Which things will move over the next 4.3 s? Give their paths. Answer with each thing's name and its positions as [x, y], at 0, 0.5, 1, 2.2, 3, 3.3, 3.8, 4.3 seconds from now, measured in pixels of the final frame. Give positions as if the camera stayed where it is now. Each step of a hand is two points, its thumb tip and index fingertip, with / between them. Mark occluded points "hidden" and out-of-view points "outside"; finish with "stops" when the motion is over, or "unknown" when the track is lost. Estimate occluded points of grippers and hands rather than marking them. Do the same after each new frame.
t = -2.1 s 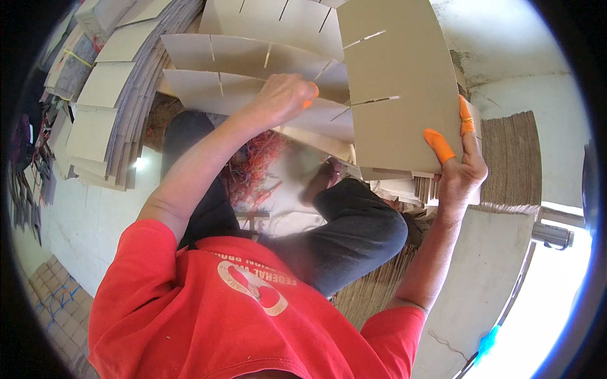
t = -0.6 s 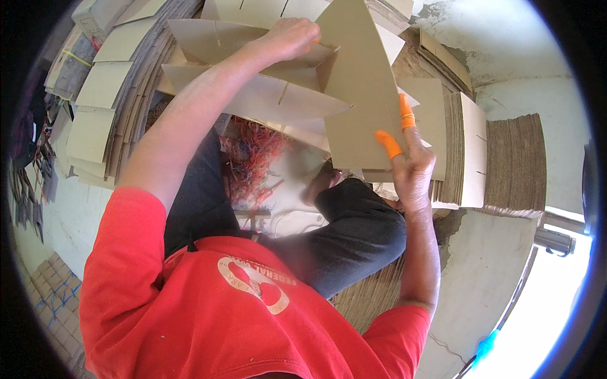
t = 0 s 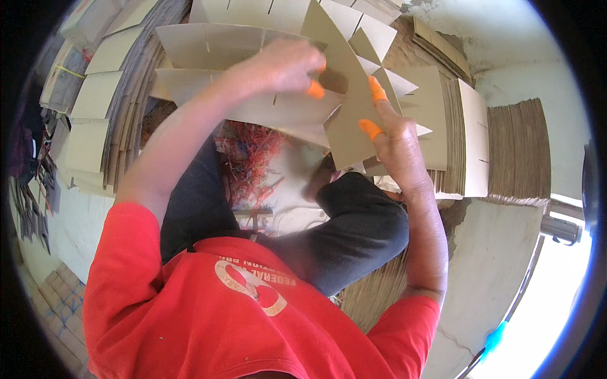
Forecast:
cardboard divider grid: [275, 76] [285, 80] [301, 88] [272, 82] [236, 72] [237, 68] [254, 76] [261, 80]
short slotted cardboard sheet: [343, 85] [338, 96] [312, 165] stops
short slotted cardboard sheet: [475, 139] [475, 139] [475, 139] [449, 63] [305, 53] [297, 51] [284, 64] [292, 64]
left hand: [305, 77]/[307, 70] [306, 100]/[304, 92] [297, 106]/[296, 93] [243, 95]/[249, 70] [243, 90]/[246, 81] [244, 85]/[246, 77] [243, 83]/[249, 78] [248, 63]/[251, 54]
right hand: [369, 126]/[370, 82] [359, 137]/[366, 109] [430, 159]/[448, 158] [491, 129]/[514, 111] [366, 82]/[380, 43] [336, 89]/[347, 46] [316, 109]/[316, 69] [328, 111]/[328, 91]

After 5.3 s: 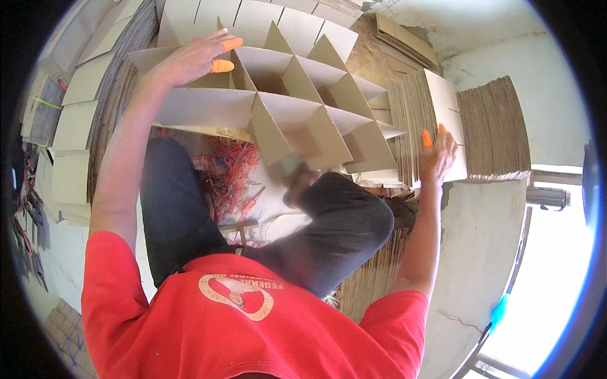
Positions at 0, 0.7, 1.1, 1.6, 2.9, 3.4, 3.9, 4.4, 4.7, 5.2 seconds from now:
cardboard divider grid: [270, 90] [271, 92] [214, 97] [189, 104] [221, 88] [251, 94] outside [80, 36] [95, 69] [95, 69]
short slotted cardboard sheet: [308, 99] [308, 99] [308, 99] [308, 99] [308, 99] [270, 110] hidden hidden hidden hidden
short slotted cardboard sheet: [251, 95] [251, 95] [251, 95] [251, 95] [251, 95] [238, 103] hidden hidden hidden hidden
short slotted cardboard sheet: [448, 121] [461, 127] [278, 40] [166, 61] [168, 98] [196, 98] hidden hidden hidden hidden
left hand: [221, 62]/[235, 39] [174, 78]/[176, 53] [169, 101]/[165, 81] [176, 96]/[174, 87] [178, 91]/[178, 78] [202, 94]/[224, 45] outside [76, 63]/[77, 58] [100, 84]/[98, 83] [114, 84]/[103, 85]
right hand: [424, 133]/[438, 124] [460, 139]/[466, 138] [376, 56]/[389, 11] [247, 39]/outside [212, 107]/[208, 94] [310, 76]/[314, 64] [342, 138]/[347, 119] [405, 121]/[420, 108] [424, 142]/[448, 137] [428, 147]/[437, 144]

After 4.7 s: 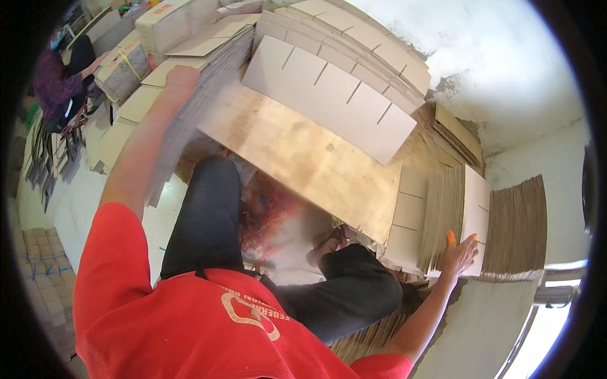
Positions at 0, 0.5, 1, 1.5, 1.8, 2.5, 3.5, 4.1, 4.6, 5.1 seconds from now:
short slotted cardboard sheet: [476, 218] [475, 221] [507, 194] [458, 142] [435, 172] [418, 176] [448, 158] [452, 140] [441, 138] [439, 140]
long slotted cardboard strip: [330, 95] [330, 95] [330, 95] [330, 95] [334, 101] [319, 117] [339, 88] [338, 90] [326, 108] [316, 114]
left hand: [191, 81]/[190, 78] [205, 88]/[194, 83] [225, 101]/[224, 91] [347, 111]/[340, 91] [315, 71]/[299, 44] [345, 114]/[359, 97] [370, 86]/[374, 84] [367, 95]/[368, 95] [371, 126]/[370, 128] [368, 129]/[367, 130]
right hand: [453, 237]/[475, 236] [455, 243]/[464, 242] [492, 232]/[498, 224] [472, 182]/[482, 174] [453, 186]/[458, 180] [447, 191]/[447, 181] [469, 189]/[478, 184] [462, 183]/[476, 174] [451, 176]/[462, 164] [453, 176]/[464, 162]

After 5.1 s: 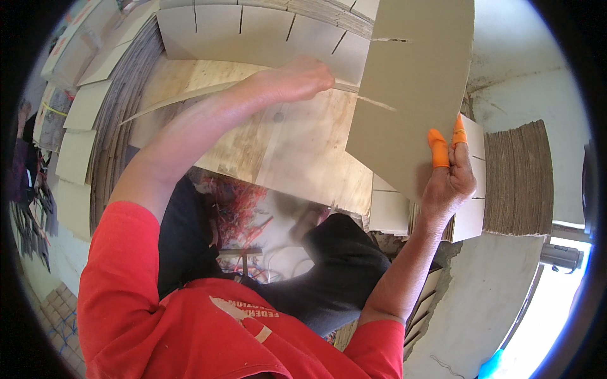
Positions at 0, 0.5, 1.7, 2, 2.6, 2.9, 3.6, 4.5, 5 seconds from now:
short slotted cardboard sheet: [413, 90] [393, 105] [377, 68] [373, 63] [383, 96] [400, 129] [383, 197] stops
long slotted cardboard strip: [242, 87] [243, 123] [291, 131] [288, 127] [284, 145] [300, 159] [285, 193] stops
long slotted cardboard strip: [264, 40] [264, 40] [264, 39] [265, 43] [265, 43] [303, 77] [266, 81] stops
left hand: [313, 86]/[313, 87] [326, 111]/[321, 112] [299, 30]/[315, 12] [305, 38]/[322, 32] [323, 48]/[329, 48] [341, 73]/[343, 68] [231, 137]/[246, 102] [386, 260]/[396, 260] [397, 242]/[410, 238]
right hand: [438, 137]/[452, 117] [404, 147]/[430, 120] [377, 146]/[414, 114] [380, 143]/[412, 109] [390, 161]/[406, 116] [386, 176]/[406, 135] [444, 195]/[478, 193] [433, 267]/[380, 195] [424, 299]/[409, 211]

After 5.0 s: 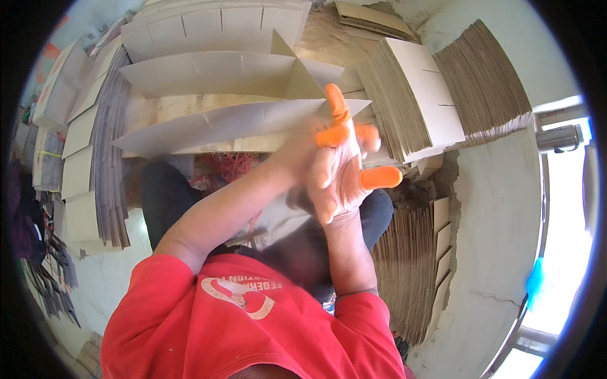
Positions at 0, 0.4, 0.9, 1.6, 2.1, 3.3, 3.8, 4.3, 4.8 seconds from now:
long slotted cardboard strip: [237, 123] [237, 123] [237, 122] [234, 110] [208, 116] [207, 117] [202, 115] [216, 107] [235, 105]
short slotted cardboard sheet: [425, 93] [425, 93] [425, 83] [442, 40] [291, 56] [261, 58] [239, 64] [245, 86] [246, 135]
short slotted cardboard sheet: hidden hidden hidden [356, 62] [356, 62] [356, 62] [356, 62] [356, 62] [424, 78]
left hand: [346, 126]/[366, 130] [258, 137]/[260, 115] [219, 121]/[219, 102] [232, 104]/[233, 89] [243, 102]/[244, 95] [246, 99]/[248, 92] [244, 99]/[246, 93] [248, 98]/[249, 90] [207, 99]/[206, 83]
right hand: [401, 172]/[340, 93] [425, 124]/[448, 118] [441, 128]/[442, 129] [471, 87]/[479, 64] [364, 77]/[362, 37] [352, 80]/[347, 40] [340, 89]/[331, 50] [298, 115]/[297, 93] [433, 118]/[437, 109]

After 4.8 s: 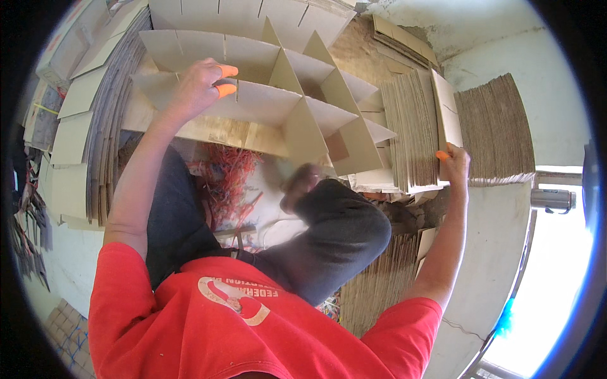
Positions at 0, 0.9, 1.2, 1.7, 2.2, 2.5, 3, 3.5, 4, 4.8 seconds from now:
long slotted cardboard strip: [261, 102] [225, 102] [222, 99] [223, 99] [224, 99] [224, 97] [257, 99] [259, 102] [258, 103] [216, 98]
short slotted cardboard sheet: [448, 118] [218, 44] [223, 40] [226, 57] [234, 63] [239, 82] stops
short slotted cardboard sheet: hidden [436, 121] [436, 121] [436, 121] [436, 121] [436, 121] [436, 121] [436, 121] [443, 123] [295, 16]
left hand: [230, 88]/[232, 70] [212, 85]/[217, 77] [212, 80]/[216, 74] [217, 81]/[220, 74] [218, 81]/[222, 73] [218, 84]/[222, 75] [196, 84]/[200, 66] [196, 84]/[199, 68] [195, 83]/[197, 69] [160, 81]/[160, 61]
right hand: [442, 154]/[448, 146] [320, 52]/[322, 11] [318, 40]/[315, 2] [291, 59]/[281, 25] [277, 76]/[268, 49] [266, 108]/[267, 78] [431, 158]/[452, 146] [422, 155]/[438, 137] [442, 157]/[447, 137] [391, 47]/[411, 6]

